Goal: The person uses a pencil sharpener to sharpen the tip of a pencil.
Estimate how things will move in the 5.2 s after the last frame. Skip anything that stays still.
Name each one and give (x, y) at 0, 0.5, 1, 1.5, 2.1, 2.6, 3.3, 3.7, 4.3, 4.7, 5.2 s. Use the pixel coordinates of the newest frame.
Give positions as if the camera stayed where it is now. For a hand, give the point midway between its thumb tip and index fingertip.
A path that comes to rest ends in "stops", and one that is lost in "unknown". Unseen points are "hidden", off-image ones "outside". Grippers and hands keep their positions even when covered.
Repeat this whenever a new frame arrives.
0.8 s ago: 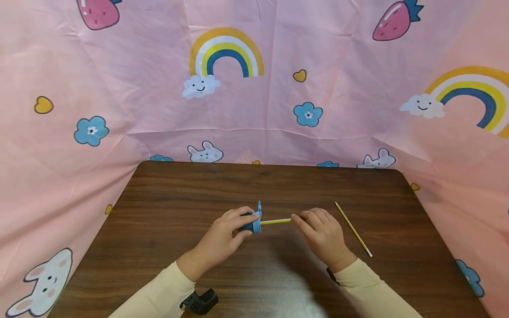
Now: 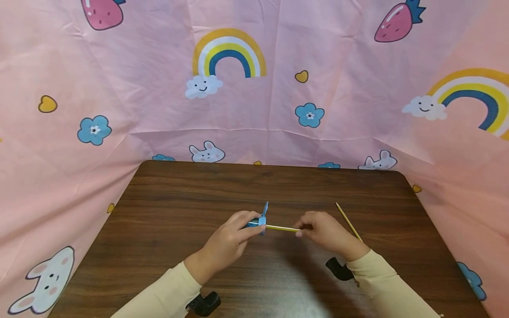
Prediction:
yellow striped pencil: (287, 229) (282, 220) (281, 215) (282, 221) (283, 225) (280, 217) (281, 220) (285, 233) (279, 220) (279, 217) (280, 222)
left hand: (251, 230) (250, 225) (248, 219) (249, 224) (249, 227) (247, 223) (247, 224) (250, 232) (244, 225) (245, 223) (248, 226)
right hand: (287, 233) (280, 216) (285, 214) (284, 216) (284, 228) (281, 214) (285, 218) (286, 237) (281, 219) (285, 215) (284, 221)

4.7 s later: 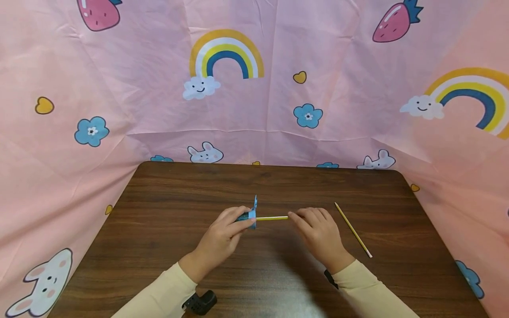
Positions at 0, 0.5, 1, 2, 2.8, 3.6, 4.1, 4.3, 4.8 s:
yellow striped pencil: (278, 218) (279, 223) (281, 228) (280, 221) (279, 218) (281, 230) (283, 231) (283, 228) (287, 226)
right hand: (283, 216) (283, 222) (284, 232) (284, 218) (281, 214) (284, 237) (286, 235) (286, 232) (291, 230)

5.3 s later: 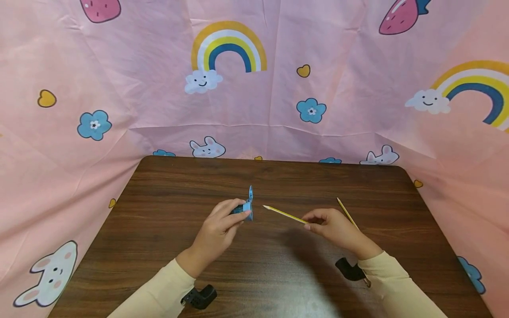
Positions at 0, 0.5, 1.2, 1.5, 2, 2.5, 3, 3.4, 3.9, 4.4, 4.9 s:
yellow striped pencil: (293, 217) (303, 208) (315, 211) (319, 212) (323, 216) (326, 218) (329, 221) stops
right hand: (295, 224) (300, 218) (310, 217) (312, 219) (316, 221) (319, 223) (322, 225) stops

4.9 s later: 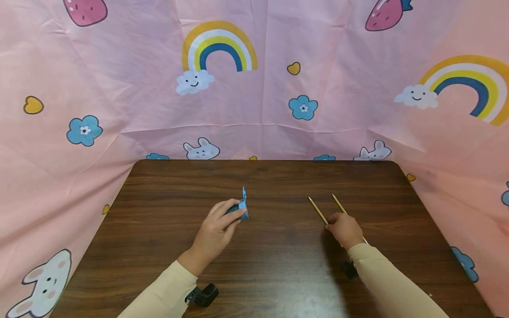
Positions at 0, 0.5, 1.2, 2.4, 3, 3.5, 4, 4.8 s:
yellow striped pencil: (340, 206) (340, 206) (340, 206) (352, 218) (352, 218) (352, 218) (353, 212) (348, 199)
right hand: (319, 225) (322, 218) (332, 216) (342, 220) (342, 221) (343, 220) (346, 214) (339, 203)

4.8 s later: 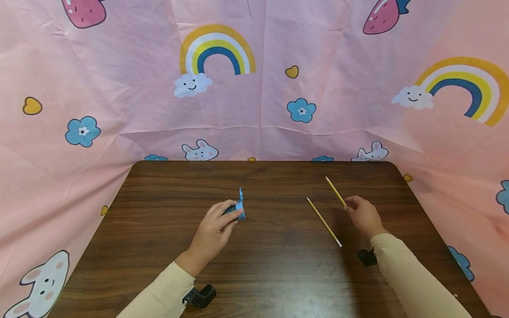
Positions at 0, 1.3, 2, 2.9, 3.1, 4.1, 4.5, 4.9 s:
blue pencil sharpener: hidden (237, 209) (237, 209) (241, 210) (242, 211) (247, 217) stops
yellow striped pencil: (344, 204) (325, 202) (306, 207) (289, 214) (285, 213) (275, 217) stops
right hand: (337, 204) (319, 206) (303, 211) (287, 215) (284, 215) (275, 218) stops

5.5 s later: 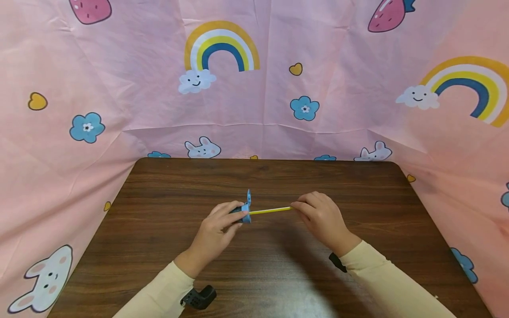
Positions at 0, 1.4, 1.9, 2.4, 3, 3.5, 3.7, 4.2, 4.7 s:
blue pencil sharpener: (244, 212) (240, 215) (239, 219) (242, 221) (241, 216) (240, 219) (242, 222) (240, 217) (242, 218)
yellow striped pencil: (274, 210) (269, 215) (268, 219) (272, 224) (270, 215) (269, 222) (272, 228) (270, 218) (272, 218)
right hand: (285, 208) (280, 215) (281, 219) (281, 229) (286, 212) (281, 226) (281, 233) (275, 216) (281, 212)

